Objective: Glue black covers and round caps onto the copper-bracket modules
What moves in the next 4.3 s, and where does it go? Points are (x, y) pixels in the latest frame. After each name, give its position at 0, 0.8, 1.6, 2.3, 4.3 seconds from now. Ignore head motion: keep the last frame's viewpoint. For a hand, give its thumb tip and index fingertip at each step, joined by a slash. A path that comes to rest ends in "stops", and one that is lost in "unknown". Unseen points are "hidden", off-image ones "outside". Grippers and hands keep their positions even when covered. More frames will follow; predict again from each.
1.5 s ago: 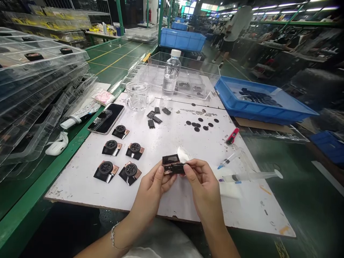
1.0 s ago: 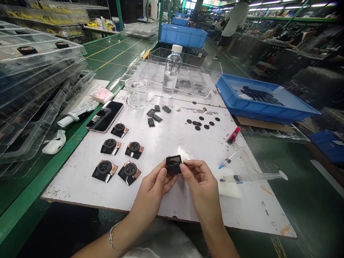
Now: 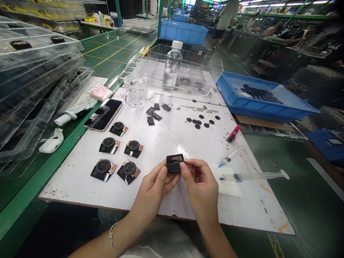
black and copper module: (175, 163) (175, 164) (179, 172) (183, 191) (175, 187)
black rectangular cover: (174, 168) (175, 168) (178, 175) hidden hidden
large glue syringe: (255, 176) (255, 176) (255, 176) (264, 179) hidden
left hand: (167, 165)/(176, 157) (174, 172)/(176, 158) (177, 173)/(170, 167) (192, 202)/(186, 179) (182, 198)/(175, 178)
right hand: (183, 163)/(185, 163) (182, 167)/(186, 168) (180, 178)/(183, 178) (237, 181)/(282, 183) unknown

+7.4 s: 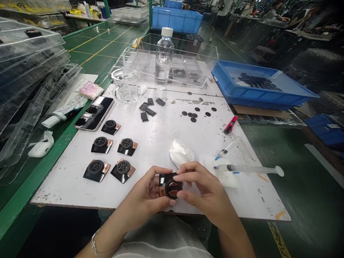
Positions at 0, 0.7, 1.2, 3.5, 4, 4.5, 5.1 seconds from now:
large glue syringe: (250, 169) (250, 169) (250, 169) hidden hidden (283, 177) (224, 173)
black and copper module: (97, 170) (97, 170) (97, 170) (97, 170) (94, 165) (159, 170) (175, 183)
left hand: (177, 200)/(172, 174) (177, 203)/(172, 175) (177, 203)/(171, 175) (52, 195)/(74, 160) (99, 174)/(104, 160) (152, 162)/(159, 183) (172, 174)/(177, 192)

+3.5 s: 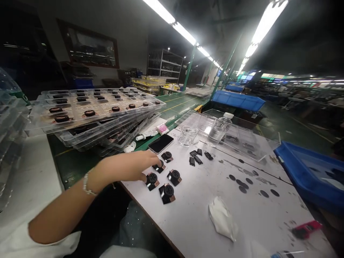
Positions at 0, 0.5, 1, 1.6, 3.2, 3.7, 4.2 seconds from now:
large glue syringe: hidden hidden outside (273, 254) hidden hidden outside
black and copper module: (152, 181) (156, 177) (201, 212) (213, 237) stops
left hand: (143, 179)/(159, 168) (160, 184)/(163, 178) (198, 200)/(200, 222) (212, 225)/(215, 245) (210, 222)/(212, 245) stops

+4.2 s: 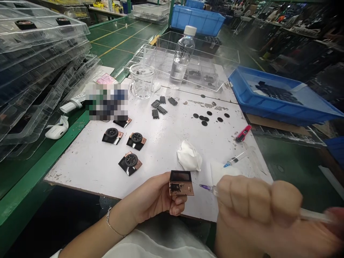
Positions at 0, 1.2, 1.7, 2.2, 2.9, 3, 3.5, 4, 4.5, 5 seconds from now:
large glue syringe: (274, 208) hidden (256, 172) hidden hidden hidden hidden (259, 175) stops
black and copper module: (181, 183) (181, 182) (179, 183) (156, 175) (154, 177) (155, 177) (157, 173) (170, 177) (176, 182) (163, 156)
black rectangular cover: (155, 114) (155, 114) (155, 114) (155, 114) (154, 119) (155, 122) (165, 128) (179, 139) (183, 142) (180, 155)
left hand: (179, 172)/(182, 194) (176, 169)/(180, 191) (178, 169)/(184, 192) (157, 163)/(155, 177) (152, 165)/(151, 174) (152, 165)/(152, 173) (155, 157)/(160, 170) (158, 158)/(168, 182) (165, 169)/(158, 190) (150, 156)/(148, 176)

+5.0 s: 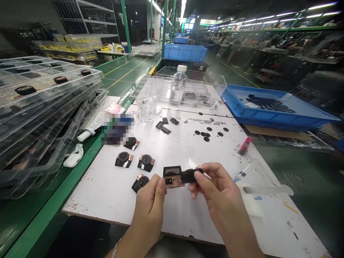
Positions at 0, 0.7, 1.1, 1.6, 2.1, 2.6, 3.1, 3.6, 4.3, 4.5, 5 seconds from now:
black and copper module: (174, 177) (176, 177) (177, 177) (175, 177) (176, 178) (177, 179) (177, 180) (177, 181) stops
black rectangular cover: (190, 176) (178, 183) (178, 184) (182, 183) (188, 185) (179, 186) (179, 186) (178, 188) (177, 191) stops
left hand: (162, 178)/(161, 199) (165, 184)/(169, 200) (166, 183)/(171, 200) (164, 184)/(169, 200) (165, 185)/(170, 200) (165, 188)/(171, 202) (166, 189)/(170, 204) (165, 190)/(170, 204) (164, 191)/(167, 209) stops
right hand: (196, 172)/(199, 169) (184, 178)/(188, 177) (185, 180)/(190, 179) (191, 179)/(194, 178) (198, 180)/(202, 178) (186, 180)/(190, 179) (186, 180)/(190, 179) (186, 180)/(190, 182) (186, 184)/(191, 185) (186, 183)/(191, 183) (185, 182)/(189, 183)

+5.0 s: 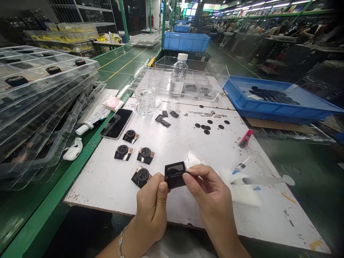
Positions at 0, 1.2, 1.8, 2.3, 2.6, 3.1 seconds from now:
black and copper module: (175, 174) (176, 175) (179, 173) (180, 172) (184, 175) (183, 179)
black rectangular cover: (176, 181) (176, 181) (180, 178) (180, 177) (185, 180) (184, 185)
left hand: (163, 183)/(165, 200) (165, 184)/(168, 199) (173, 184)/(170, 199) (172, 179)/(170, 194) (181, 192)/(178, 194) (109, 132)/(103, 132)
right hand: (185, 173)/(189, 174) (184, 173)/(185, 172) (186, 177)/(189, 171) (185, 180)/(190, 180) (192, 173)/(192, 177) (191, 174)/(193, 178)

